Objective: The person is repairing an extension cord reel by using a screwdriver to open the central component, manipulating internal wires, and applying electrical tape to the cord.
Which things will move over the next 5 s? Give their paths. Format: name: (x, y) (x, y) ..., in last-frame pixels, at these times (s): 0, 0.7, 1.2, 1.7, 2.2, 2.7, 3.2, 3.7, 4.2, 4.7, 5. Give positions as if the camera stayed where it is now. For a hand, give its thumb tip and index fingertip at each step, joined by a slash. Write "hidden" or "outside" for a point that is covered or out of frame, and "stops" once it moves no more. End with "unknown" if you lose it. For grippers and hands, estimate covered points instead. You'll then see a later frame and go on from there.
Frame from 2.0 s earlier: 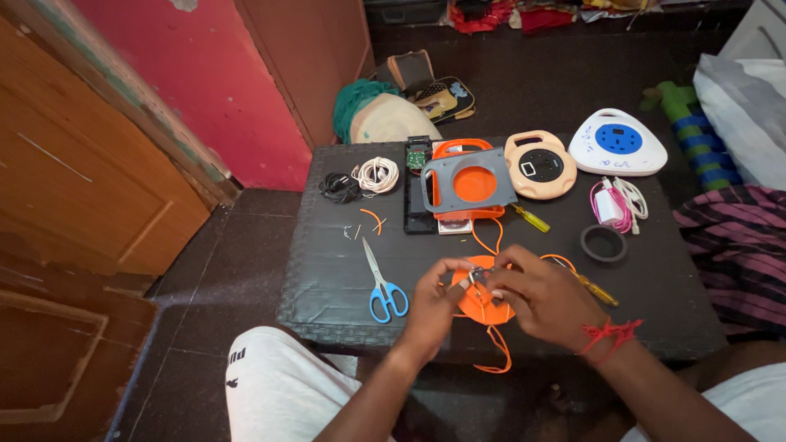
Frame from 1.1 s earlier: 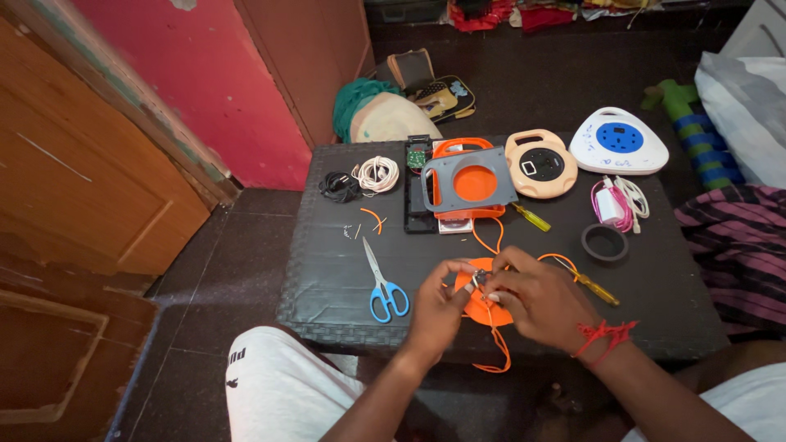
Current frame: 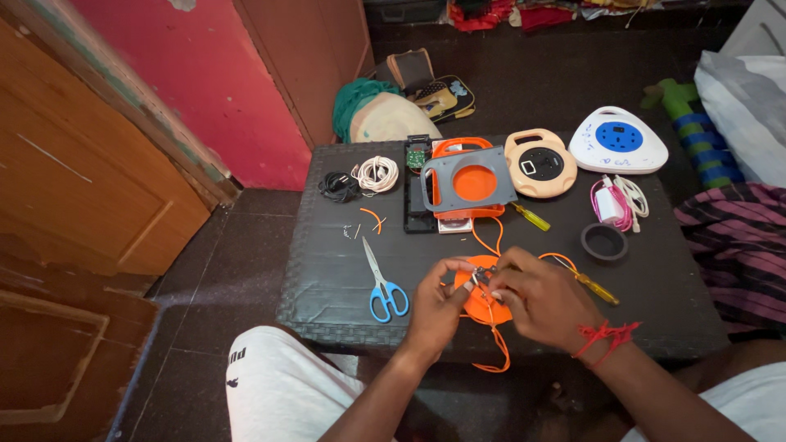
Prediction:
left hand: (473, 283)/(472, 270) (470, 284)/(468, 270) (472, 287)/(472, 273) (470, 292)/(474, 278) (462, 284)/(462, 270) (464, 284)/(464, 269) (462, 283)/(464, 268) (468, 289)/(469, 272) (479, 291)/(479, 278) (490, 313)/(480, 284) (475, 295)/(467, 274)
right hand: (501, 292)/(498, 289) (493, 291)/(495, 278) (494, 296)/(489, 285) (492, 299)/(489, 296) (475, 299)/(473, 283) (484, 291)/(479, 286) (481, 299)/(480, 289) (486, 288)/(487, 283) (499, 287)/(494, 286) (507, 283)/(507, 281) (521, 269)/(521, 266)

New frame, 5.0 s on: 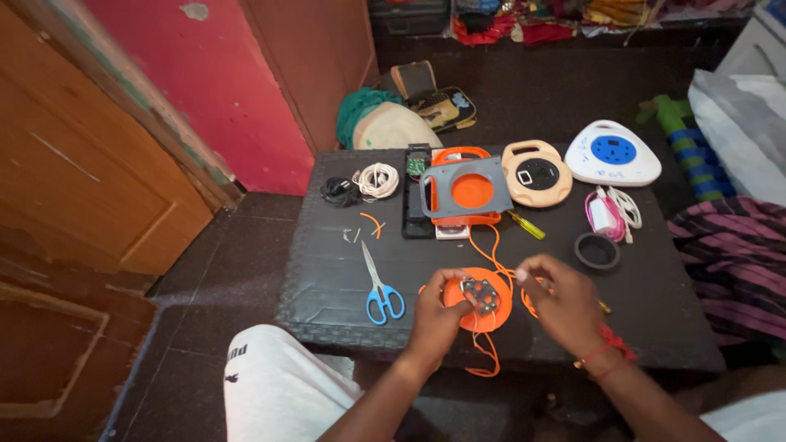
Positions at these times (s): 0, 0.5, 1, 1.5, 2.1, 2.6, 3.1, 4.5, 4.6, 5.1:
orange round socket disc: (478, 300) (468, 287) (458, 276) (430, 270) (441, 287) (472, 285) (479, 300) (492, 293) (493, 290) (499, 280)
orange power cord with plug: (519, 282) (535, 287) (508, 311) (534, 302) (534, 302) (534, 302) (534, 302) (534, 302) (534, 302) (468, 344)
dark grey plastic ring: (597, 252) (597, 252) (597, 252) (597, 252) (581, 241) (559, 284) (514, 291) (534, 268) (536, 266) (545, 267)
left hand: (475, 300)/(468, 279) (453, 283)/(439, 266) (446, 280)/(446, 267) (414, 263)/(417, 264) (430, 280)/(432, 282) (457, 275)/(463, 282) (463, 281)/(468, 290) (505, 324)/(483, 278) (499, 325)/(474, 272) (478, 299)/(477, 273)
right hand: (520, 275)/(521, 273) (494, 308)/(488, 311) (500, 296)/(489, 304) (527, 275)/(526, 274) (576, 265)/(581, 254) (574, 259)/(556, 271) (525, 289)/(515, 279) (514, 287)/(518, 279) (516, 286)/(523, 279) (524, 281)/(526, 270)

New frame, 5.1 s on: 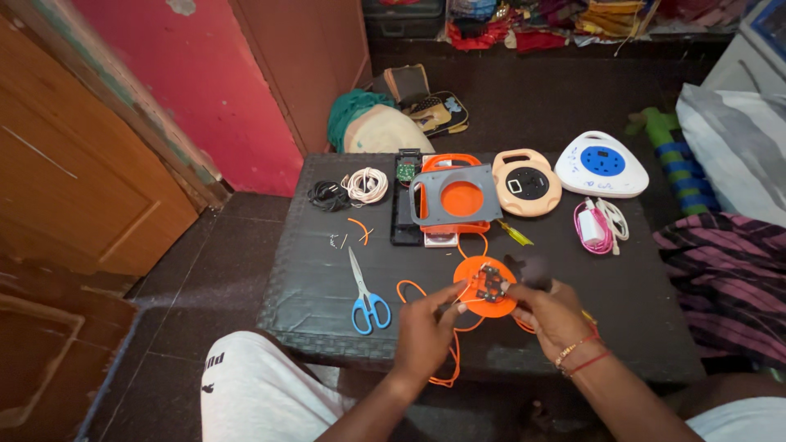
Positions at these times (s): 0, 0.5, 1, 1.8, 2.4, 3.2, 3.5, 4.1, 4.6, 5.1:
orange round socket disc: (485, 286) (484, 293) (480, 296) (476, 305) (476, 310) (475, 306) (476, 300) stops
dark grey plastic ring: (531, 274) (500, 278) (492, 279) (487, 297) (489, 300) (489, 300) (491, 293) (492, 291) (489, 292) (488, 297)
left hand: (463, 306)/(462, 279) (461, 305)/(465, 290) (451, 300)/(460, 294) (448, 298)/(456, 295) (456, 303)/(456, 302) (451, 307)/(460, 295) (451, 306)/(462, 293) stops
right hand: (510, 287)/(512, 276) (487, 290)/(497, 289) (492, 290)/(496, 285) (479, 313)/(478, 274) (471, 316)/(472, 268) (476, 319)/(471, 268) (484, 314)/(487, 247) (482, 310)/(484, 255) (484, 319)/(482, 259) (482, 328)/(476, 264)

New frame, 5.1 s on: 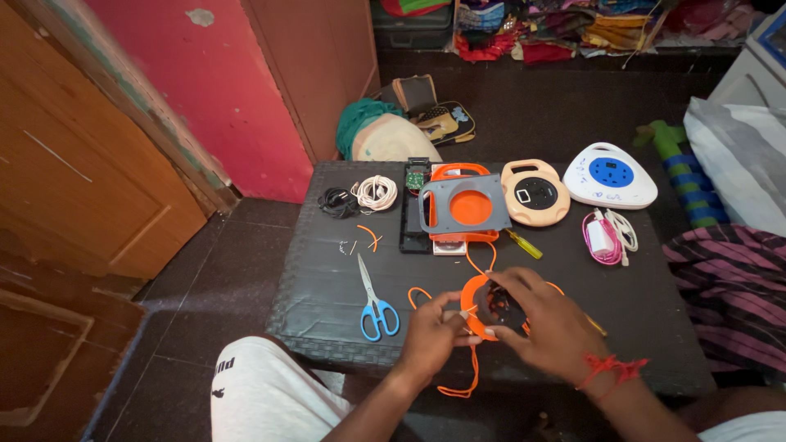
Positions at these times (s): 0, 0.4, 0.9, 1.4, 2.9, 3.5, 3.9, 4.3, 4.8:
orange round socket disc: (490, 307) (490, 306) (487, 307) (483, 305) (482, 311) (480, 308) (478, 298) (471, 318) (442, 316)
orange power cord with plug: (474, 362) (475, 364) (475, 364) (474, 363) (474, 364) (523, 305) stops
dark grey plastic ring: (501, 304) (499, 304) (498, 306) (492, 306) (493, 310) (491, 309) (487, 294) (475, 314) (448, 307)
amber-handled screwdriver: (596, 325) (596, 325) (596, 325) (596, 325) (596, 325) (596, 325) (596, 325) (596, 325) (572, 305)
left hand: (465, 311)/(475, 297) (465, 308)/(471, 294) (465, 307)/(472, 294) (466, 316)/(467, 293) (465, 318)/(466, 300) (486, 319)/(466, 298) (483, 313)/(460, 292) (475, 314)/(474, 303) (443, 311)/(444, 307)
right hand: (493, 335)/(487, 272) (491, 334)/(486, 271) (488, 337)/(485, 273) (484, 337)/(477, 272) (486, 343)/(472, 283) (487, 343)/(475, 278) (503, 299)/(496, 270) (498, 308)/(490, 292) (572, 316)/(580, 312)

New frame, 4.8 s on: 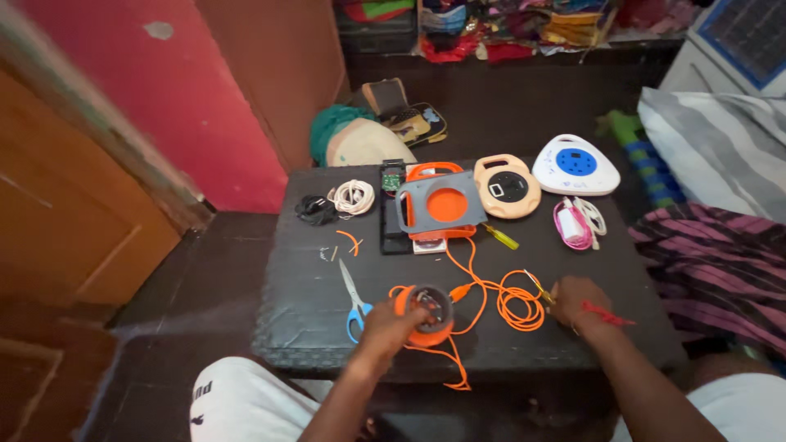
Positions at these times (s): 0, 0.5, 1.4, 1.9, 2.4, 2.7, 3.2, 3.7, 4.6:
orange round socket disc: (424, 317) (419, 307) (377, 295) (291, 334) (272, 341) (263, 330) (278, 326) (299, 298) (393, 292)
orange power cord with plug: (510, 303) (510, 303) (510, 303) (510, 303) (510, 303) (510, 303) (510, 303) (470, 298) (475, 296)
dark grey plastic ring: (429, 308) (423, 298) (379, 286) (290, 326) (273, 334) (260, 321) (276, 318) (297, 290) (393, 284)
amber-handled screwdriver: (544, 295) (530, 274) (492, 250) (316, 300) hidden hidden hidden (299, 315) (299, 315)
yellow-green-handled screwdriver: (501, 237) (501, 237) (480, 242) (308, 301) (279, 290) (278, 304) stops
blue-handled scissors: (356, 306) (356, 306) (356, 306) (356, 306) (356, 306) (339, 302) (334, 307) (332, 312) (323, 334)
left hand: (424, 312)/(425, 308) (422, 298)/(423, 294) (374, 285)/(379, 282) (290, 327)/(284, 327) (274, 335)/(267, 338) (261, 322)/(259, 318) (273, 318)/(275, 317) (295, 290)/(301, 286) (399, 285)/(387, 289)
right hand: (548, 306)/(556, 302) (545, 284)/(548, 283) (502, 255)/(508, 247) (336, 314)/(335, 288) (284, 306)/(303, 294) (318, 326)/(328, 301) (329, 339)/(330, 313) (346, 317)/(349, 336) (432, 303)/(425, 311)

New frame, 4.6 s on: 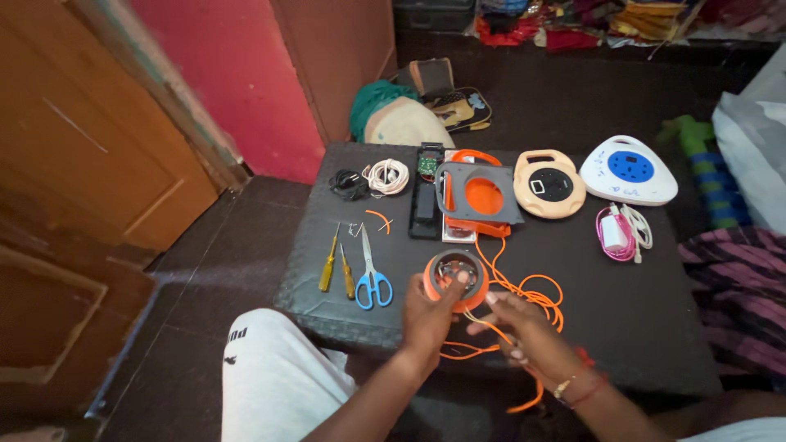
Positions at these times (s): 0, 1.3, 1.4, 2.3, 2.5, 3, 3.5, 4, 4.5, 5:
orange round socket disc: (456, 281) (473, 332) (465, 319) (371, 278) (388, 287) (475, 323) (465, 312) (454, 313) (467, 302) (480, 311)
orange power cord with plug: (531, 304) (541, 327) (523, 350) (572, 310) (570, 326) (599, 323) (596, 319) (580, 328) (580, 328) (597, 319)
dark grey plastic ring: (457, 274) (473, 351) (462, 334) (362, 280) (378, 290) (474, 337) (456, 319) (448, 314) (466, 311) (485, 323)
left hand: (465, 275)/(449, 278) (496, 322)/(489, 306) (478, 303)/(475, 288) (331, 247)/(353, 245) (357, 254)/(375, 255) (476, 297)/(479, 289) (446, 276)/(459, 273) (415, 284)/(435, 290) (440, 288)/(437, 290) (504, 336)/(491, 298)
right hand: (495, 299)/(485, 307) (500, 341)/(495, 331) (512, 330)/(501, 324) (671, 259)/(685, 270) (626, 322)/(656, 322) (503, 333)/(499, 277) (508, 324)/(500, 300) (475, 330)/(470, 299) (482, 319)/(483, 291) (509, 344)/(501, 302)

